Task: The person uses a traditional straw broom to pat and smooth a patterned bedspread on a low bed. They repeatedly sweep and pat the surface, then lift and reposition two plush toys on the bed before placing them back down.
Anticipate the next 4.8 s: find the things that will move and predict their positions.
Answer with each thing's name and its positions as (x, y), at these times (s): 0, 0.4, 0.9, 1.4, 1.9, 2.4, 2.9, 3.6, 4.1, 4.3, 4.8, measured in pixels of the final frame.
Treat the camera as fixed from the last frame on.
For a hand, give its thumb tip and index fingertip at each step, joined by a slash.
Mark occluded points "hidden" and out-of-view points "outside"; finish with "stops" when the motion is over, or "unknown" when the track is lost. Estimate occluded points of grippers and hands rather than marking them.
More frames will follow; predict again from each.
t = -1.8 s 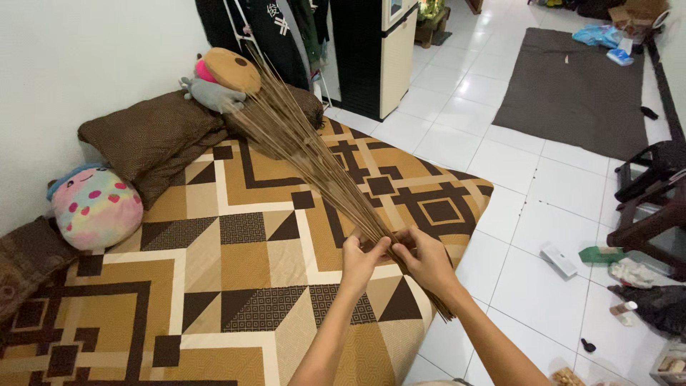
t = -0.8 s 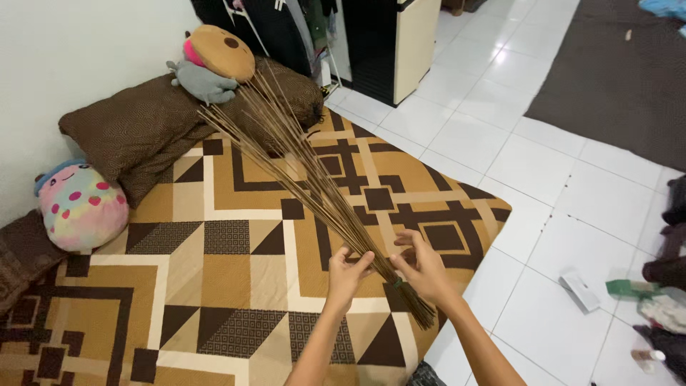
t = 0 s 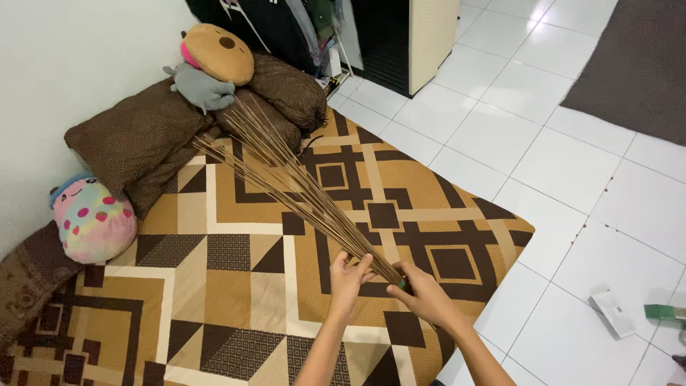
straw stick broom: (319, 209) (319, 205) (315, 207) (316, 204) (315, 206) (311, 200) (322, 206) (311, 204) (350, 230) (380, 253) (362, 240)
left hand: (369, 254)/(367, 250) (369, 249)/(368, 243) (367, 248)/(366, 236) (366, 247)/(365, 240) (360, 243)/(351, 238) (351, 238)/(351, 233) (357, 241)/(358, 230) (349, 231)/(347, 232) (358, 246)/(353, 246) (358, 274)/(345, 266) (369, 294)/(364, 282)
right hand: (388, 289)/(393, 272) (388, 284)/(396, 275) (388, 281)/(394, 274) (387, 280)/(394, 276) (386, 279)/(395, 268) (388, 278)/(399, 279) (388, 286)/(399, 290) (394, 278)/(405, 287) (393, 286)/(403, 285) (431, 287)/(438, 285) (413, 273)/(414, 262)

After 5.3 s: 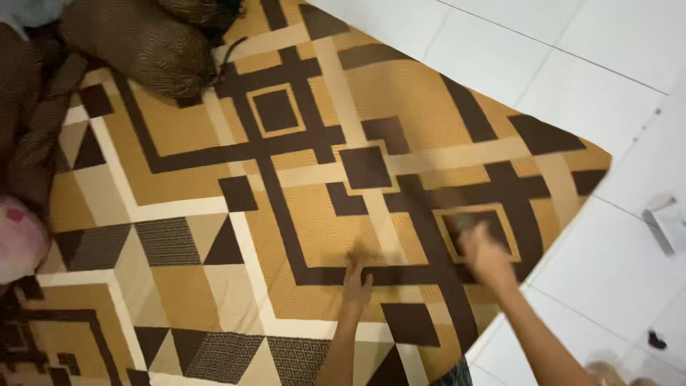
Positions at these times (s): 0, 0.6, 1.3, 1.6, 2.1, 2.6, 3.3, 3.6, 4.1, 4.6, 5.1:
straw stick broom: (434, 177) (473, 244) (328, 378) outside outside outside (198, 341) (313, 374) (189, 363) (130, 275) (335, 354)
left hand: (370, 272)/(363, 252) (349, 334)/(347, 310) outside outside outside outside outside outside (150, 383)/(134, 366) (156, 376)/(144, 363) (158, 369)/(146, 357)
right hand: (478, 238)/(487, 226) (486, 318)/(496, 303) outside outside outside outside outside outside outside (175, 306)/(185, 303) (329, 382)/(342, 374)

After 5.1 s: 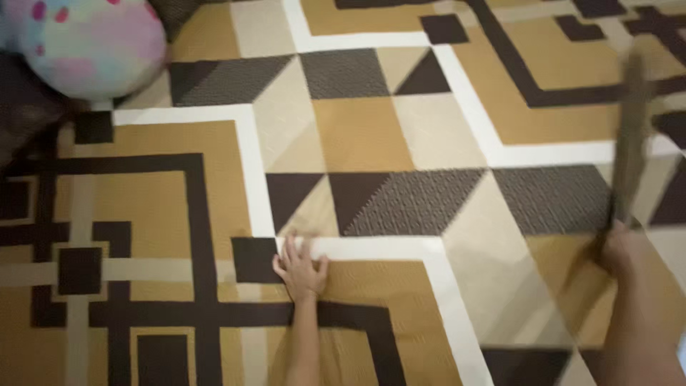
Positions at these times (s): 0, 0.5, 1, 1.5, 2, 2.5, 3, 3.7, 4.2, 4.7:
straw stick broom: (628, 161) (394, 217) outside (377, 194) outside (234, 205) (444, 80) (489, 271) (489, 283) (501, 287)
left hand: (323, 254)/(307, 237) (325, 254)/(311, 236) (326, 254)/(312, 236) (328, 255)/(314, 236) (328, 257)/(315, 237) (336, 261)/(325, 257) (332, 263)/(318, 243) (333, 249)/(325, 228) (474, 330)/(456, 280) (480, 332)/(461, 281)
right hand: (607, 215)/(604, 222) (462, 300)/(460, 313) (613, 296)/(594, 297) (415, 260)/(426, 270) (636, 277)/(627, 287) (303, 233)/(316, 228) (458, 136)/(466, 142) (570, 378)/(585, 370) (575, 383)/(585, 381) outside

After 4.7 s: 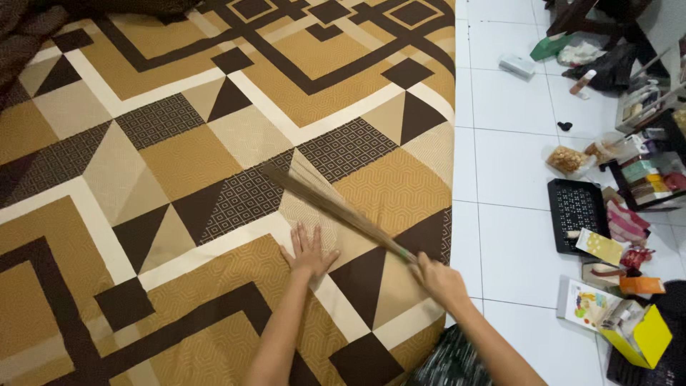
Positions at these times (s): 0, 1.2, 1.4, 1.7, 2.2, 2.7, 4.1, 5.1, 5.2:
straw stick broom: (348, 217) (380, 172) (391, 168) (451, 151) outside outside outside outside outside
left hand: (341, 253)/(317, 227) (344, 250)/(319, 226) (343, 246)/(317, 223) (447, 186)/(439, 188) outside outside outside outside outside
right hand: (426, 257)/(435, 254) (420, 229)/(431, 232) (433, 224)/(443, 230) (517, 225)/(516, 238) unknown

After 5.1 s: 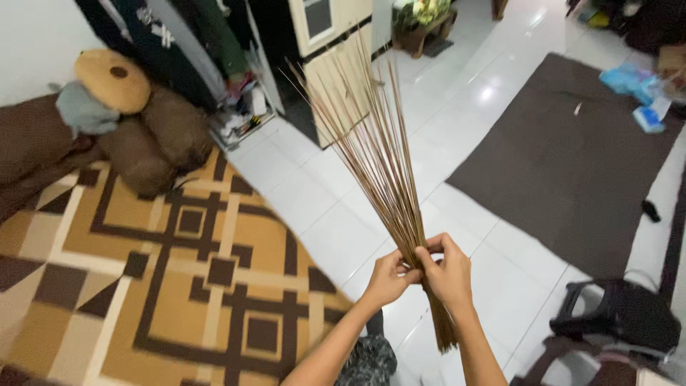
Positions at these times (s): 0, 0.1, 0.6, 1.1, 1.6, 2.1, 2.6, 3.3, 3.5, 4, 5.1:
straw stick broom: (397, 209) (411, 180) (423, 82) (351, 48) (276, 40) (209, 44) (175, 25) (143, 41) (135, 42) (136, 66) (87, 102)
gray rhino plush toy: (84, 110) (84, 110) (84, 110) (84, 110) (84, 110) (84, 110) (84, 110) (84, 110) (84, 110) (97, 109) (29, 66)
left hand: (420, 273)/(421, 255) (431, 245)/(432, 227) (433, 122)/(436, 120) (371, 78)/(366, 82) (319, 56)/(314, 56) (237, 46)/(241, 48) (186, 51)/(178, 52) (142, 33)/(146, 44) (124, 60)/(125, 66) (111, 118)/(83, 127) (61, 78)/(32, 82)
right hand: (420, 247)/(426, 247) (432, 220)/(439, 221) (440, 118)/(442, 115) (377, 71)/(381, 69) (321, 54)/(325, 52) (267, 66)/(276, 66) (219, 40)/(226, 44) (182, 43)/(187, 43) (162, 49)/(167, 50) (158, 75)/(163, 75) (130, 72)/(138, 74)

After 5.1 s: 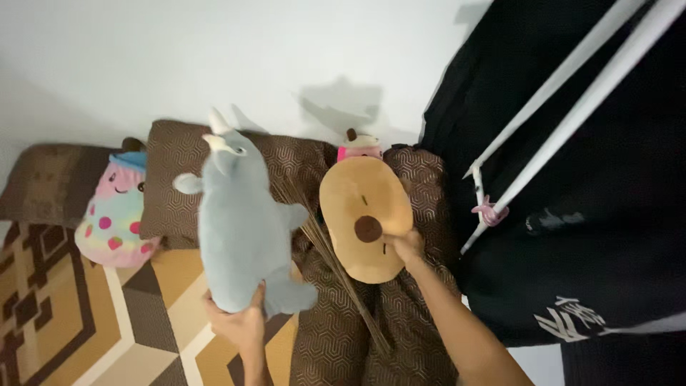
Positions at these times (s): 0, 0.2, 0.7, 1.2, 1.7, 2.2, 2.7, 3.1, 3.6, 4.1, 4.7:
gray rhino plush toy: (244, 225) (274, 242) (385, 306) outside outside hidden hidden hidden hidden hidden outside
tan capybara plush toy: (366, 218) (384, 232) outside hidden hidden hidden hidden hidden hidden hidden hidden
left hand: (260, 285)/(217, 284) (282, 293)/(243, 289) (371, 375)/(331, 337) outside outside unknown
right hand: (379, 235)/(392, 225) (393, 246)/(412, 227) outside unknown

